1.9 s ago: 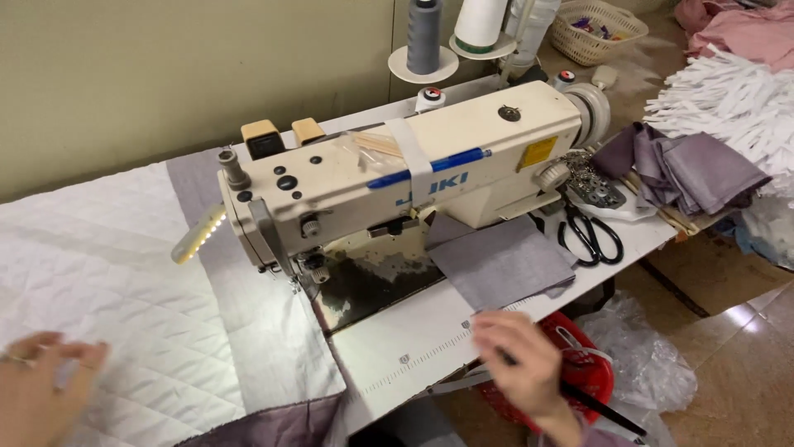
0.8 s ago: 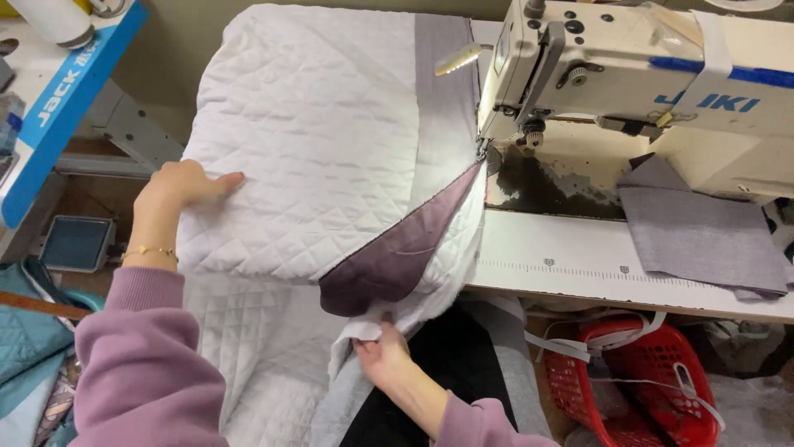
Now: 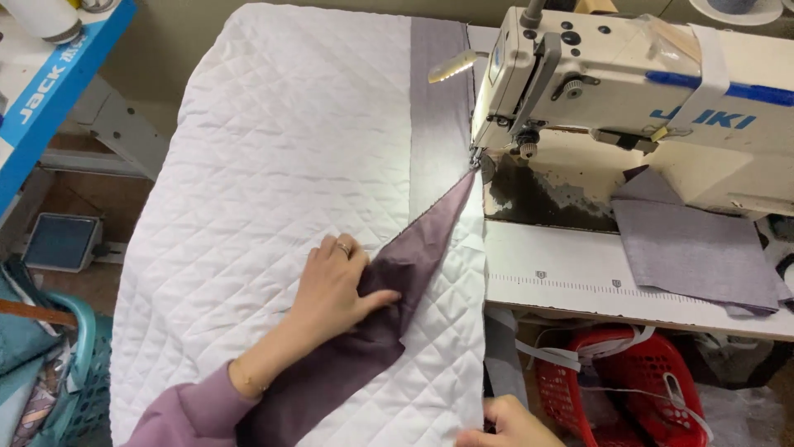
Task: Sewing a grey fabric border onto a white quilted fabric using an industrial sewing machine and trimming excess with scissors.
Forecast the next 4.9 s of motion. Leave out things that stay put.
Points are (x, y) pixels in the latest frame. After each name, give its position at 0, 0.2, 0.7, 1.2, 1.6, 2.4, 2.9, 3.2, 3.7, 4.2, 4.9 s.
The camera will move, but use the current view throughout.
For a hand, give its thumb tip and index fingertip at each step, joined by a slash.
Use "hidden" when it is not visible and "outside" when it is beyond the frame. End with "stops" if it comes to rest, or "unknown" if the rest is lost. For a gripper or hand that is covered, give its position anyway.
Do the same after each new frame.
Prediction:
white quilted fabric: (285, 217) (287, 198) (287, 198) (287, 198) (287, 198) (287, 198) (288, 172) (297, 145) (305, 115) (306, 109) (318, 137)
grey fabric border strip: (416, 248) (419, 233) (433, 229) (433, 225) (434, 229) (435, 224) (438, 207) (436, 210) (433, 199) (431, 196) (445, 177)
left hand: (397, 295)/(358, 262) (357, 284)/(347, 289) (458, 340)/(454, 356) (464, 346)/(457, 355) (464, 348)/(459, 359) (476, 345)/(475, 336) (464, 227)/(438, 225) (473, 148)/(473, 114) (473, 120)/(462, 107) (476, 64)/(458, 46) (238, 30)/(232, 36)
right hand: (453, 436)/(450, 429) (507, 335)/(512, 337) (471, 246)/(466, 209) (482, 254)/(480, 225) (486, 251)/(482, 225) (519, 285)/(503, 280) (493, 292)/(478, 278) (491, 283)/(478, 275) (484, 239)/(473, 227) (493, 186)/(479, 172) (464, 13)/outside

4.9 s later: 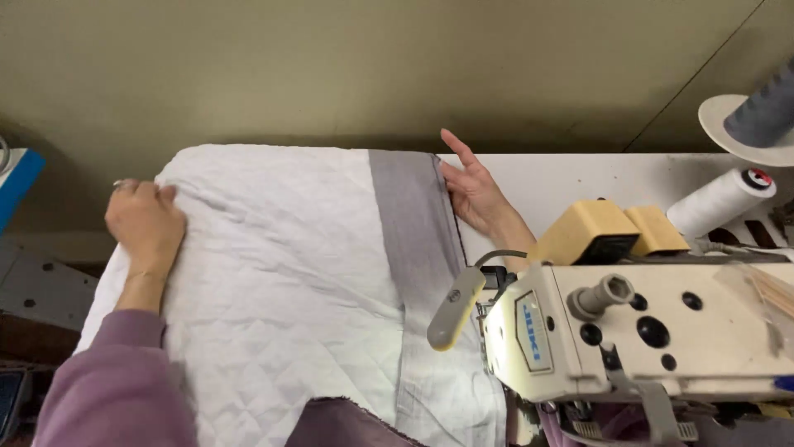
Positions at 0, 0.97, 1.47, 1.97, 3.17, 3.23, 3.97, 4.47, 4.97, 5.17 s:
white quilted fabric: (279, 286) outside outside outside outside outside outside (262, 409) (261, 343) (264, 323)
grey fabric border strip: (434, 304) (446, 432) outside outside outside outside outside (459, 426) (443, 375) (440, 360)
left hand: (166, 187)/(158, 194) outside outside outside outside outside outside (480, 342)/(475, 306) (468, 295)/(453, 281) (453, 243)/(449, 246)
right hand: (441, 165)/(442, 132) outside/(581, 423) outside outside outside outside outside outside outside outside

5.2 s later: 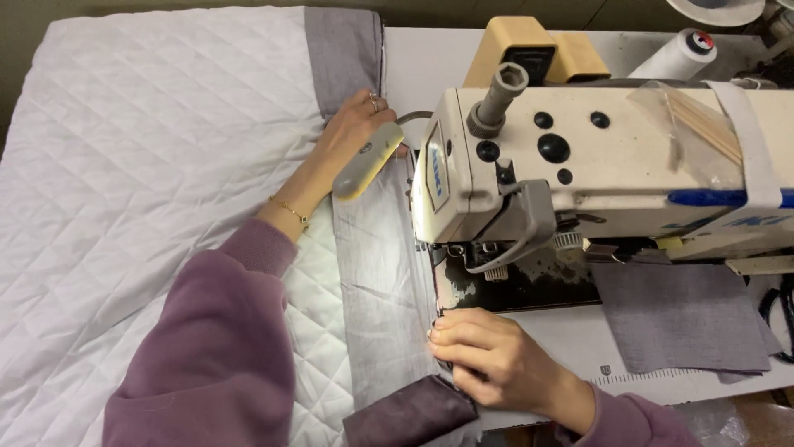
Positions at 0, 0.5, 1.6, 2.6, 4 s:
white quilted fabric: (167, 205) (148, 201) (209, 259) (226, 380) (196, 285)
grey fabric border strip: (375, 242) (373, 200) (373, 199) (376, 193) (390, 279)
left hand: (393, 129)/(389, 131) (383, 86)/(363, 63) (41, 163)/outside (151, 329)/(79, 302) outside
right hand: (451, 353)/(433, 350) (445, 297)/(429, 273) (388, 410)/(406, 379) outside (669, 357)/(672, 346)

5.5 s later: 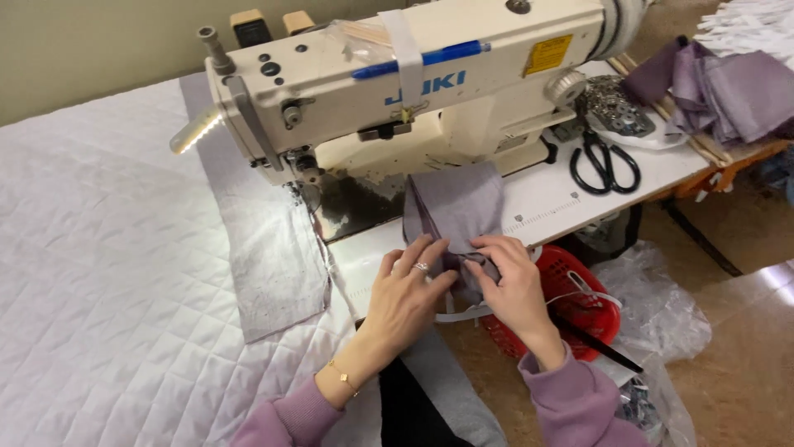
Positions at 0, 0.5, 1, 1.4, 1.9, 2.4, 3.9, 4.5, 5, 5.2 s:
grey fabric border strip: (254, 217) (254, 217) (254, 217) (254, 217) (254, 217) (254, 217) (232, 200) (253, 209) (249, 212) (247, 214)
grey fabric strip: (455, 223) (361, 352) (297, 396) (250, 429) outside (245, 443) (232, 439) stops
black scissors: (599, 158) (599, 158) (599, 158) (599, 158) (599, 158) (599, 158) (599, 158) (600, 160) (625, 239) (506, 246)
left hand: (441, 280)/(453, 274) (342, 394)/(355, 372) unknown
right hand: (468, 260)/(472, 257) (391, 326)/(386, 325) outside/(239, 392) (302, 393)/(304, 341) (327, 368)/(321, 366) (307, 334)/(301, 330) (292, 285)/(270, 277) (595, 178)/(611, 158) (590, 259)/(606, 219) (460, 249)/(449, 257)

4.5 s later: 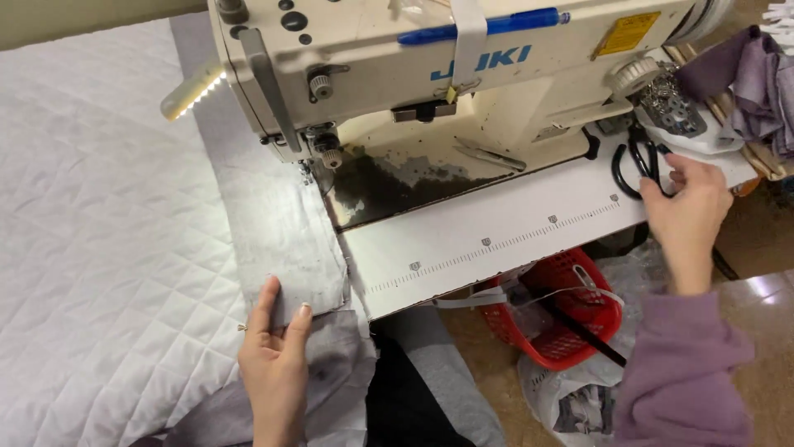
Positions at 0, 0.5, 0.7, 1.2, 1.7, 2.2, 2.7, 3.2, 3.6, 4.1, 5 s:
grey fabric border strip: (261, 186) (256, 189) (253, 191) (239, 181) (239, 188) (240, 186) (237, 174) (244, 157) stops
grey fabric strip: (261, 397) (261, 397) (261, 397) (261, 397) (261, 397) (261, 397) (261, 397) (261, 397) (261, 397) (269, 405) (237, 438)
black scissors: (643, 155) (653, 243) (529, 244) (404, 207) (384, 220) (344, 225) (290, 242) (324, 262) (335, 276) (688, 238) (604, 193)
left hand: (304, 309)/(274, 281) (310, 299)/(237, 282) (313, 301)/(267, 277) (310, 301)/(241, 290) (304, 302)/(232, 295) (311, 308)/(232, 302) (321, 308)/(241, 305) (362, 327)/(278, 307) (372, 342)/(276, 321) (296, 347)/(239, 318) (284, 348)/(286, 334)
right hand: (644, 179)/(666, 158) (623, 266)/(646, 223) (495, 250)/(478, 256) (359, 214)/(373, 250) (350, 240)/(376, 247) (310, 247)/(344, 250) (263, 269)/(303, 260) (301, 276)/(327, 295) (314, 289)/(355, 297) (666, 222)/(661, 232) (345, 294)/(341, 267)

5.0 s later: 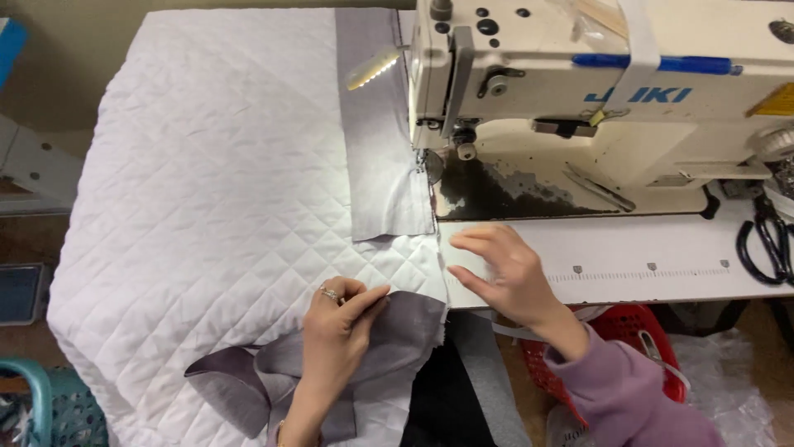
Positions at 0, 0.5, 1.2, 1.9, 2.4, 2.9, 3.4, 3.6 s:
grey fabric border strip: (382, 130) (371, 112) (372, 102) (374, 94) stops
grey fabric strip: (316, 366) (356, 316) (357, 299) (344, 290) stops
left hand: (381, 300)/(388, 288) (416, 233)/(418, 223) (383, 201)/(390, 209) (384, 181)/(383, 172) (384, 171)/(373, 163) (382, 173)/(367, 165) (378, 166)/(367, 159) (378, 166)/(368, 155)
right hand: (449, 268)/(453, 243) (424, 195)/(425, 201) (433, 185)/(414, 177) (425, 198)/(430, 193) (430, 185)/(440, 181) (428, 187)/(452, 169) (430, 189)/(450, 175) (429, 191)/(448, 178)

